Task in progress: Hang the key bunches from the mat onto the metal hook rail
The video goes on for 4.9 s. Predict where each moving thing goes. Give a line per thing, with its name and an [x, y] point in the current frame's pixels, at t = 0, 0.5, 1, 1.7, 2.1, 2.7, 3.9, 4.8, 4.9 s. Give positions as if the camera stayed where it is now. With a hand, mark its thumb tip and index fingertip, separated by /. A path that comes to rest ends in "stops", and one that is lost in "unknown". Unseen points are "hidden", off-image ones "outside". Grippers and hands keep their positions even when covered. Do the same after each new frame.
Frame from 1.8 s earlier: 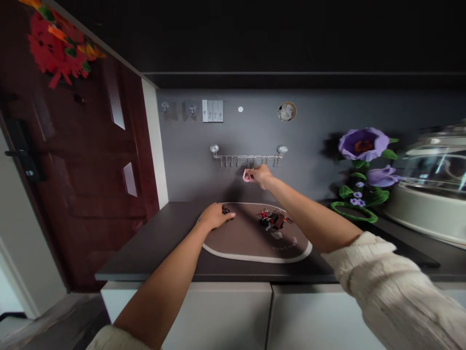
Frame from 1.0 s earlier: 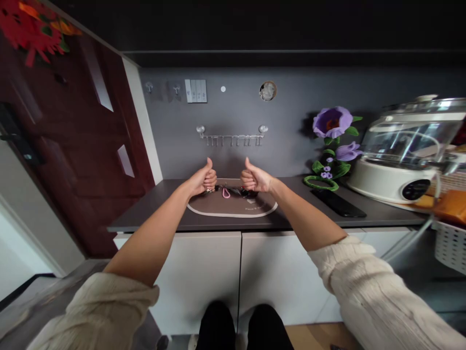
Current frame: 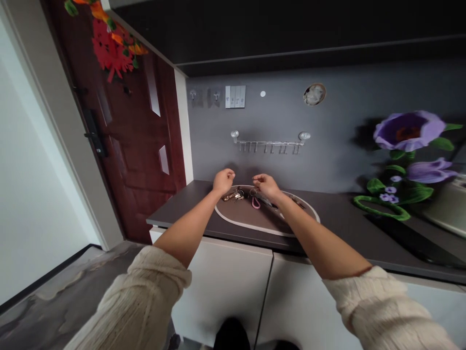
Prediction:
key bunch with long brown fob: [234, 195] [234, 195] [237, 194] [234, 191] [236, 191] [235, 193] [236, 194] [236, 181] [237, 175]
left hand: [234, 175]/[235, 176] [238, 187]/[238, 185] [238, 188]/[240, 188] [238, 179]/[240, 180] [240, 180]/[242, 180] [238, 179]/[239, 180] [241, 177]/[241, 177] [230, 172]/[232, 176] [229, 173]/[231, 177]
right hand: [254, 182]/[254, 179] [248, 188]/[245, 186] [245, 189]/[243, 189] [245, 184]/[244, 181] [244, 182]/[242, 184] [244, 180]/[244, 182] [240, 182]/[241, 182] [244, 167]/[245, 170] [244, 163]/[245, 166]

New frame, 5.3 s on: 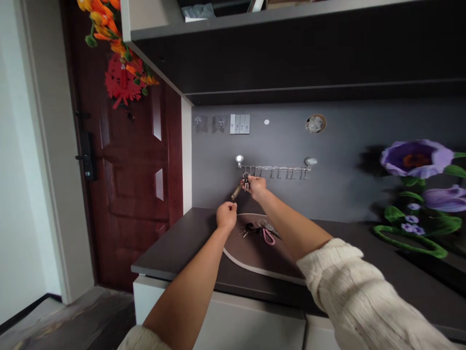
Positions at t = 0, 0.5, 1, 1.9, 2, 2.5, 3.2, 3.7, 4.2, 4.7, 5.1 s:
small black-headed key bunch: hidden hidden hidden hidden hidden hidden [253, 222] [253, 217] [255, 219] [259, 216] [260, 200]
left hand: [236, 203]/[238, 208] [236, 203]/[238, 208] [236, 204]/[237, 208] [246, 222]/[248, 220] [247, 223]/[249, 221] [247, 224]/[251, 223] [246, 219]/[249, 218] [248, 216]/[250, 211] [250, 218]/[254, 215] [253, 219]/[253, 213] [247, 213]/[248, 215]
right hand: [248, 176]/[247, 177] [245, 176]/[245, 176] [246, 180]/[245, 180] [258, 215]/[255, 214] [259, 219]/[256, 219] [257, 222]/[254, 223] [255, 223]/[253, 223] [256, 216]/[253, 218] [258, 215]/[255, 216] [262, 210]/[259, 212] [263, 194]/[260, 196]

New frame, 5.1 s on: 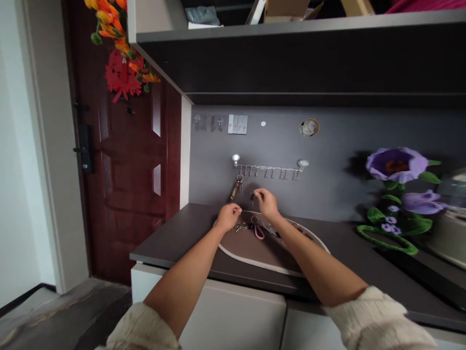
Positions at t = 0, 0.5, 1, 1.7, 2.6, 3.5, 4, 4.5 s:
small black-headed key bunch: [253, 197] [245, 178] [244, 179] stops
silver key bunch: [240, 227] [240, 227] [240, 227] [240, 227] [240, 227] [240, 222] [246, 222] [248, 220]
left hand: [240, 210]/[242, 211] [239, 210]/[241, 213] [238, 210]/[240, 212] [236, 211]/[238, 211] [241, 223]/[243, 223] [241, 212]/[241, 214] [243, 210]/[243, 211] [247, 210]/[246, 210]
right hand: [256, 192]/[253, 193] [250, 175]/[246, 175] [249, 176]/[246, 176] [250, 183]/[247, 183] [251, 221]/[247, 221] [247, 219]/[246, 219] [246, 215]/[244, 215] [250, 213]/[249, 214]

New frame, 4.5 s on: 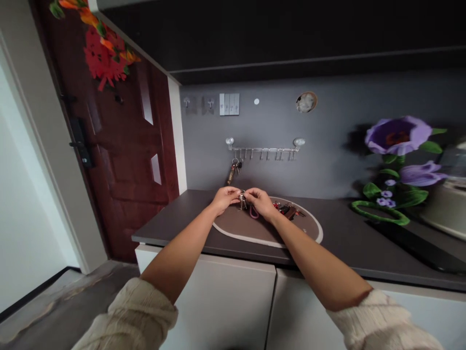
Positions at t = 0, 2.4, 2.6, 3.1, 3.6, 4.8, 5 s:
silver key bunch: [242, 200] [246, 167] stops
left hand: [242, 192]/[241, 192] [240, 197]/[241, 199] [241, 198]/[242, 200] [245, 209]/[245, 208] [243, 207]/[242, 207] [239, 195]/[240, 197] [240, 194]/[240, 196]
right hand: [244, 194]/[245, 196] [248, 165]/[248, 166] [251, 170]/[251, 168] [251, 193]/[249, 190] [251, 201]/[247, 200] [245, 199]/[243, 197] [245, 198]/[243, 197]

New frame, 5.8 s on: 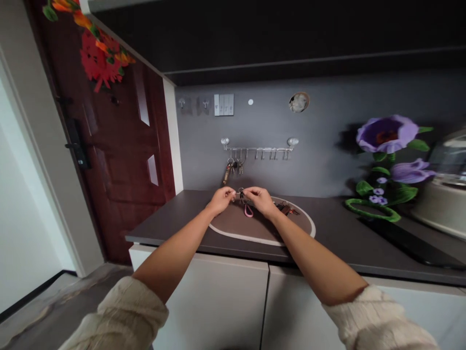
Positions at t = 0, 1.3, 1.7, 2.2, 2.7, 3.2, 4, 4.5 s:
black-headed key bunch: [242, 195] [248, 161] stops
key bunch with pink loop strap: [248, 210] [248, 210] [248, 210] [248, 210] [248, 210] [248, 210] [248, 206] [250, 201]
left hand: [236, 192]/[236, 195] [240, 198]/[241, 203] [240, 198]/[241, 202] [237, 200]/[238, 203] [240, 200]/[239, 199] [244, 199]/[244, 201] [244, 192]/[245, 192] [244, 188]/[244, 188]
right hand: [244, 192]/[243, 194] [250, 158]/[250, 158] [248, 160]/[248, 161] [252, 167]/[251, 167] [254, 187]/[251, 188] [254, 199]/[250, 197] [251, 195]/[248, 192] [248, 195]/[244, 189]

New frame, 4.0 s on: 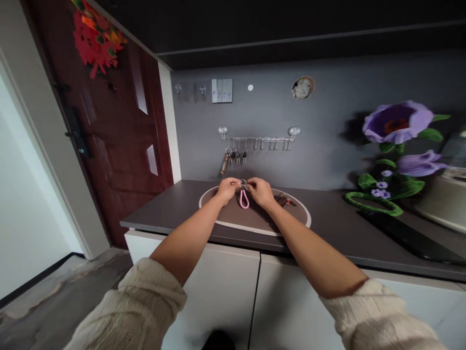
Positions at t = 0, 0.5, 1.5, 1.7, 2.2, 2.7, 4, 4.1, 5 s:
key bunch with pink loop strap: [244, 196] [246, 191] [250, 190] [251, 190] [254, 181] [255, 162] stops
left hand: [241, 183]/[242, 182] [241, 179]/[241, 179] [239, 172]/[244, 175] [238, 175]/[241, 177] [242, 183]/[245, 185] [244, 184]/[247, 186] [249, 188]/[250, 191] [250, 190]/[251, 192] [252, 197]/[254, 198]
right hand: [248, 186]/[245, 183] [245, 185]/[241, 179] [250, 179]/[247, 179] [252, 178]/[250, 178] [255, 168]/[255, 171] [259, 151]/[257, 152] unknown

